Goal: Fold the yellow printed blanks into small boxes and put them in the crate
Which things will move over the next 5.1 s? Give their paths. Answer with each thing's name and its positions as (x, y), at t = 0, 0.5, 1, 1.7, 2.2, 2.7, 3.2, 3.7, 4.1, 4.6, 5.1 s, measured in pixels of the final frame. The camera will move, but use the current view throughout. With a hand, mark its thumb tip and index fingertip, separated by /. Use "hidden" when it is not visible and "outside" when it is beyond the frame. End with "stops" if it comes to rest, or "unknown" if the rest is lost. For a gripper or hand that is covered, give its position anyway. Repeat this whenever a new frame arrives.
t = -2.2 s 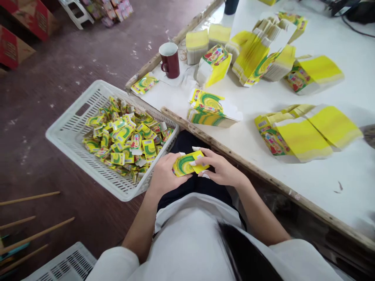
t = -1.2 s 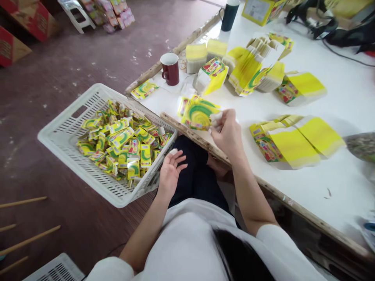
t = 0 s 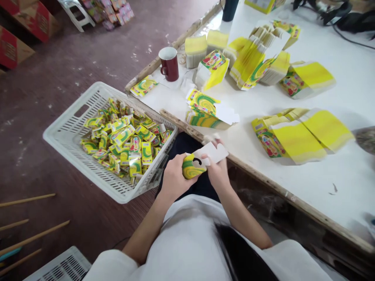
yellow printed box blank: (210, 106) (210, 106) (210, 106) (210, 106) (204, 104) (181, 129) (170, 161) (184, 160) (195, 166) (189, 164) (189, 161)
left hand: (199, 174)/(189, 155) (201, 175)/(192, 153) (192, 173)/(186, 153) (193, 172)/(187, 154) (156, 152)/(121, 145) (170, 164)/(169, 144) (174, 163)/(170, 157) (176, 173)/(163, 140) (195, 174)/(190, 153) (190, 171)/(182, 150) (190, 173)/(186, 155)
right hand: (200, 155)/(208, 138) (197, 154)/(188, 151) (196, 162)/(193, 143) (192, 167)/(193, 146) (209, 109)/(216, 109) (196, 142)/(199, 133) (180, 170)/(180, 162) (198, 162)/(191, 166) (191, 160)/(192, 144) (194, 165)/(185, 152) (193, 171)/(190, 164)

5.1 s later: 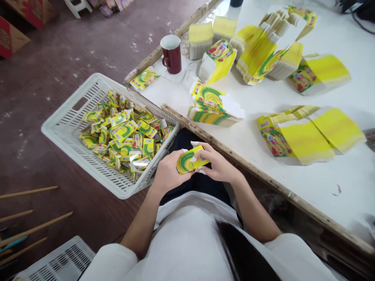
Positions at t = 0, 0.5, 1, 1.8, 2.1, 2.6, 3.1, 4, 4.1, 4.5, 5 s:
yellow printed box blank: (214, 98) (214, 98) (207, 97) (163, 156) (182, 155) (191, 156) (193, 158) (189, 162) (191, 161) (169, 153) (140, 143)
yellow printed box blank: hidden hidden hidden (215, 98) (215, 98) (215, 98) (215, 98) (215, 98) (215, 98) (215, 98) (209, 90)
left hand: (192, 170)/(188, 152) (135, 149)/(154, 145) (179, 150)/(179, 148) (149, 153)/(166, 149) (174, 151)/(174, 150) (198, 171)/(186, 148) (195, 168)/(189, 151) (191, 171)/(186, 153) (193, 170)/(188, 153) (147, 148)/(155, 146) (175, 153)/(173, 148)
right hand: (194, 169)/(192, 161) (221, 114)/(225, 107) (213, 104)/(220, 100) (173, 176)/(181, 159) (193, 156)/(193, 154) (197, 160)/(204, 140) (199, 153)/(192, 145) (195, 170)/(189, 164) (194, 171)/(191, 161) (211, 126)/(215, 118) (212, 106)/(221, 97)

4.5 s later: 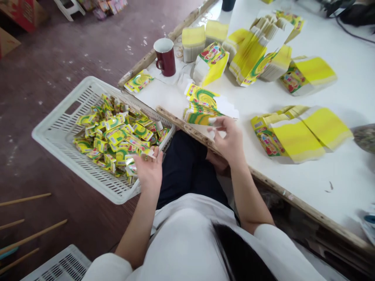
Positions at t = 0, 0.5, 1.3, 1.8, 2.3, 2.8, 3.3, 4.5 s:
yellow printed box blank: (165, 156) (135, 147) stops
yellow printed box blank: (208, 99) (204, 92) (161, 160) (180, 154) (193, 163) (188, 160) (185, 160) (115, 151)
left hand: (142, 152)/(151, 149) (171, 155)/(170, 151) (145, 160)/(167, 152) (162, 159)/(160, 146) (197, 172)/(187, 152) (195, 172)/(186, 153) (187, 171)/(182, 153) (172, 151)/(171, 148)
right hand: (207, 127)/(210, 120) (208, 107)/(216, 99) (174, 186)/(180, 165) (198, 156)/(198, 158) (193, 153)/(201, 137) (182, 171)/(185, 151) (192, 165)/(184, 161) (202, 103)/(214, 100)

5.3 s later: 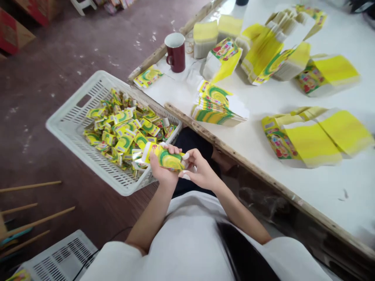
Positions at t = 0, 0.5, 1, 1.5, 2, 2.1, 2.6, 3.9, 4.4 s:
yellow printed box blank: (165, 158) (184, 156) (195, 161) (194, 157) (193, 158) (189, 156) (130, 145) hidden hidden
yellow printed box blank: (219, 97) (219, 97) (219, 97) (219, 97) (219, 97) (219, 97) (217, 96) (174, 151) (188, 159)
left hand: (150, 152)/(169, 150) (167, 158)/(166, 144) (199, 173)/(190, 152) (194, 168)/(187, 147) (197, 172)/(190, 152) (192, 164)/(180, 148) (161, 147)/(164, 147) (166, 151)/(174, 147) (193, 173)/(181, 142)
right hand: (177, 176)/(184, 162) (204, 157)/(200, 160) (195, 157)/(196, 141) (197, 158)/(190, 143) (195, 170)/(194, 154) (192, 167)/(196, 143) (222, 104)/(229, 103) (182, 162)/(186, 154) (199, 162)/(189, 165)

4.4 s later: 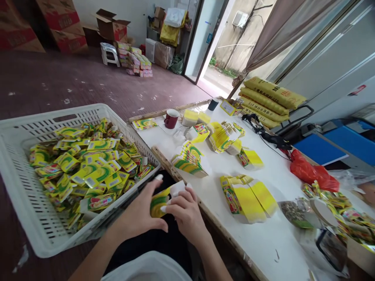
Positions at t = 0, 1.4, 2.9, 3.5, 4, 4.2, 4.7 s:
yellow printed box blank: (166, 200) (166, 200) (129, 177) stops
yellow printed box blank: hidden (193, 157) (193, 153) (143, 192) (159, 196) (173, 187) (175, 202)
left hand: (165, 218)/(161, 183) (164, 211)/(164, 191) (168, 194)/(166, 193) (140, 188)/(154, 190) (154, 191)/(154, 192) (151, 190)/(144, 174) (176, 218)/(170, 193)
right hand: (173, 206)/(164, 208) (173, 208)/(168, 197) (194, 162)/(200, 159) (149, 219)/(160, 207) (171, 199)/(172, 198) (183, 194)/(177, 197) (172, 195)/(172, 185)

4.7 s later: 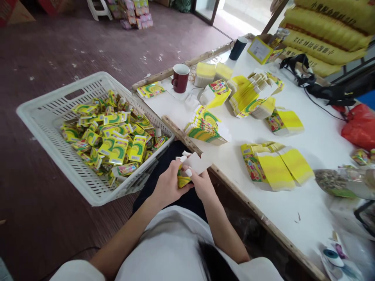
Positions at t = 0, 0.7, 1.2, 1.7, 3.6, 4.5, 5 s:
yellow printed box blank: (189, 171) (180, 169) (180, 165) (101, 153) stops
yellow printed box blank: (212, 122) (212, 122) (212, 122) (208, 120) (171, 162) (192, 176) (185, 171)
left hand: (191, 184)/(184, 163) (183, 179)/(180, 161) (183, 174)/(176, 157) (155, 155)/(157, 156) (166, 162)/(173, 157) (191, 185)/(189, 166) (181, 179)/(180, 162)
right hand: (185, 164)/(185, 154) (183, 175)/(181, 156) (184, 173)/(187, 155) (212, 127)/(216, 125) (173, 178)/(181, 169) (188, 170)/(185, 156) (187, 171)/(185, 154)

